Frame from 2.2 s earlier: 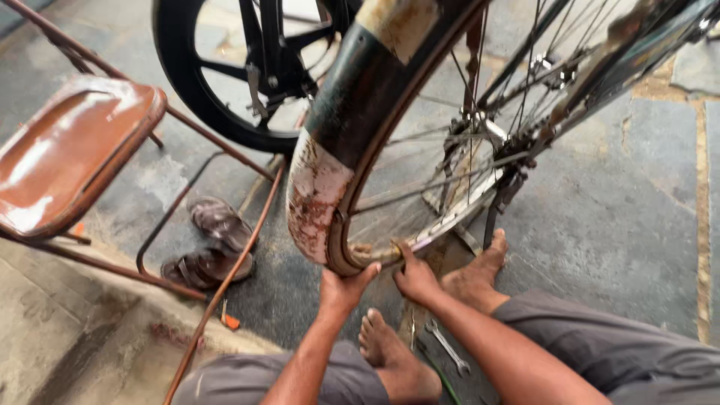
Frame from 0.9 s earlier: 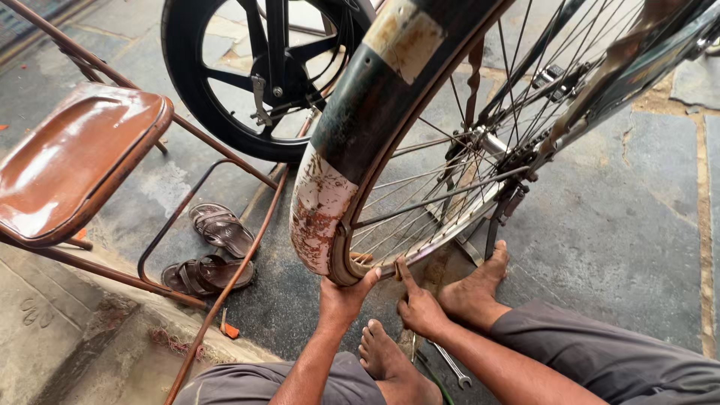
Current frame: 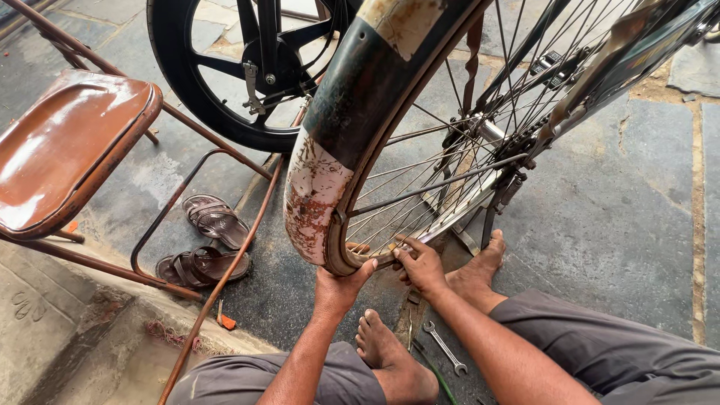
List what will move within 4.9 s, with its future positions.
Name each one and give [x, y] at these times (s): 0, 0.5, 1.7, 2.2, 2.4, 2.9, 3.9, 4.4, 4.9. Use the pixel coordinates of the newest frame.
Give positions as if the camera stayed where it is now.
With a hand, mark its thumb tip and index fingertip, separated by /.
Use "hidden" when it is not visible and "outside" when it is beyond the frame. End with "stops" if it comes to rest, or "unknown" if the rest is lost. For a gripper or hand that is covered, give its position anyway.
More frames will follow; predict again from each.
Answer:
right hand: [396, 252]/[394, 240] [405, 279]/[398, 241] [396, 287]/[396, 249] [392, 270]/[389, 241] [398, 267]/[397, 247] [397, 278]/[399, 236] [399, 281]/[402, 236] [403, 267]/[400, 251] [414, 268]/[417, 264]

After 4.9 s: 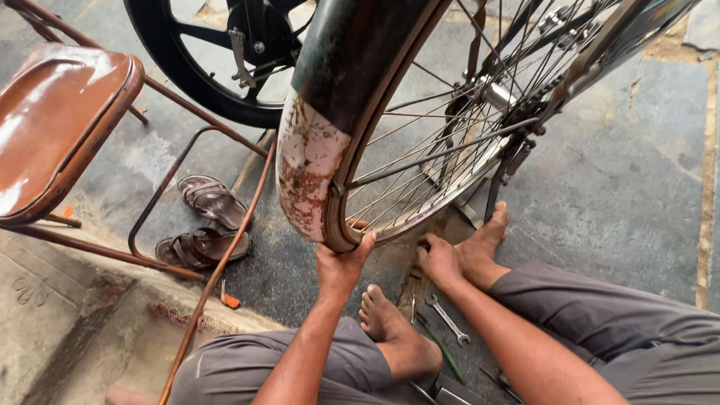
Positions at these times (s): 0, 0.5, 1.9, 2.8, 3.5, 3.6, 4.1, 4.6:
spoked bicycle wheel: [444, 110] [510, 192] [443, 125] [443, 125] [443, 125] [440, 112] [454, 105] [452, 113]
small brown piece of sandpaper: hidden hidden hidden hidden [422, 220] [426, 215] [401, 212] [410, 213]
left hand: [372, 236]/[364, 229] [416, 278]/[400, 264] [381, 257]/[379, 260] [229, 294]/[222, 302] [354, 257]/[307, 223] [363, 242]/[327, 220] [372, 236]/[358, 239] [375, 239]/[360, 235]
right hand: [420, 248]/[423, 244] [411, 279]/[408, 261] [461, 309]/[454, 302] [498, 290]/[493, 280] [423, 222]/[424, 215] [421, 216]/[423, 208] [414, 241]/[401, 212] [419, 245]/[415, 210]

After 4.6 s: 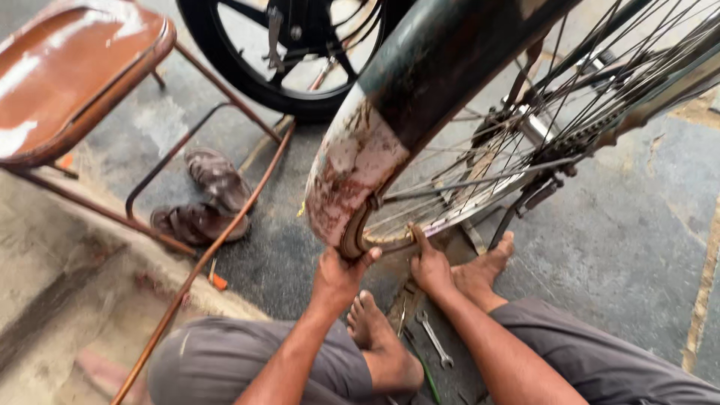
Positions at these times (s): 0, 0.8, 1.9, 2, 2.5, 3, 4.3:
spoked bicycle wheel: [478, 141] [475, 142] [479, 149] [480, 155] [479, 147] stops
small brown piece of sandpaper: [413, 230] [399, 239] [403, 236] [406, 243] [404, 246] [401, 237] [422, 254]
left hand: [380, 255]/[363, 248] [379, 254]/[367, 239] [382, 264]/[370, 269] [381, 260]/[370, 257] [381, 260]/[367, 245] [378, 262]/[369, 258] [379, 262]/[369, 255]
right hand: [418, 263]/[418, 227] [402, 267]/[403, 231] [401, 274]/[407, 238] [398, 273]/[406, 234] [397, 283]/[412, 241] [401, 270]/[403, 235] [423, 256]/[422, 247]

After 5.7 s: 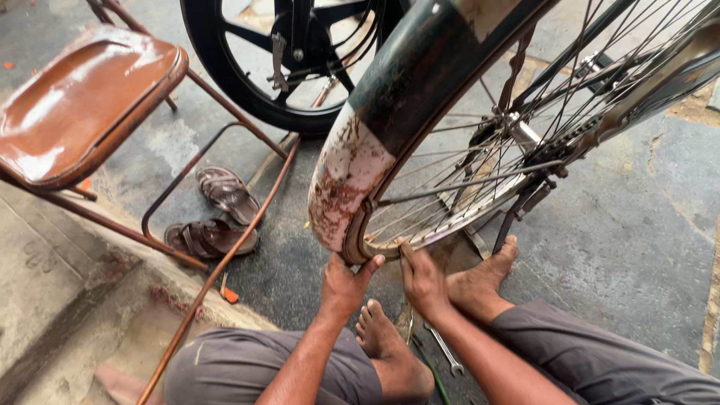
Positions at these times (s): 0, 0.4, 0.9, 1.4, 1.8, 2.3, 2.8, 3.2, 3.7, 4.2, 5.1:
small brown piece of sandpaper: [402, 244] [406, 251] [401, 248] [400, 240] [404, 244] [399, 239] [407, 252] [408, 249] [417, 245] [399, 243] [405, 244]
left hand: [382, 258]/[366, 241] [381, 257]/[372, 249] [380, 265]/[368, 249] [380, 267]/[370, 255] [383, 264]/[372, 249] [382, 263]/[369, 251] [381, 264]/[370, 256] [383, 266]/[372, 254] [380, 260]/[366, 247] [383, 265]/[371, 249] [381, 264]/[371, 248]
right hand: [406, 261]/[405, 242] [412, 268]/[405, 230] [410, 277]/[404, 240] [404, 279]/[402, 243] [404, 275]/[406, 238] [408, 278]/[405, 241] [407, 278]/[411, 237] [401, 274]/[411, 246] [411, 256]/[417, 243] [401, 269]/[399, 233] [408, 274]/[404, 240]

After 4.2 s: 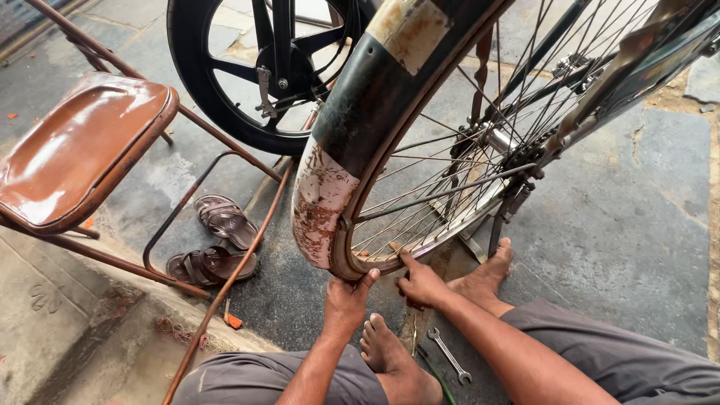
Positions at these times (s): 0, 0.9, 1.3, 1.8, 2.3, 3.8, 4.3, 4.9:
left hand: [377, 270]/[365, 256] [375, 269]/[365, 255] [374, 271]/[363, 257] [375, 273]/[365, 277] [373, 273]/[361, 265] [376, 273]/[366, 261] stops
right hand: [399, 273]/[393, 237] [406, 277]/[399, 244] [409, 279]/[401, 251] [412, 282]/[409, 244] [405, 281]/[407, 241] [395, 288]/[404, 253] [397, 282]/[402, 242] [409, 256]/[400, 248]

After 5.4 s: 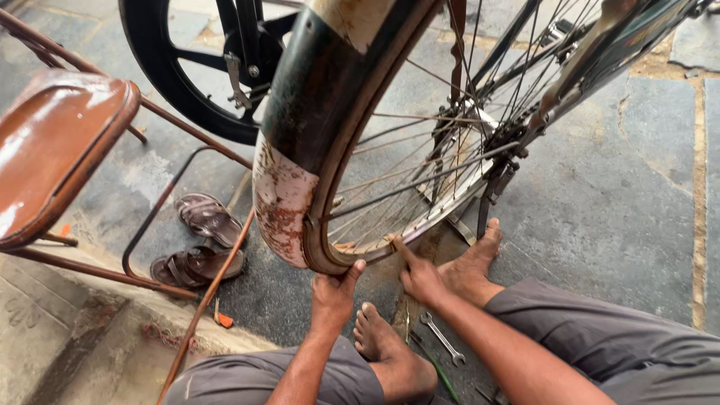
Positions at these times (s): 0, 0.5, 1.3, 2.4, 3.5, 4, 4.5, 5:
small brown piece of sandpaper: [393, 240] [393, 240] [395, 241] [401, 243] [382, 238] [390, 235] [392, 234] [418, 238]
right hand: [402, 265]/[391, 231] [401, 269]/[391, 233] [401, 271]/[395, 233] [403, 271]/[403, 230] [393, 275]/[384, 238] [395, 270]/[393, 233] [391, 261]/[393, 230] [417, 244]/[417, 236]

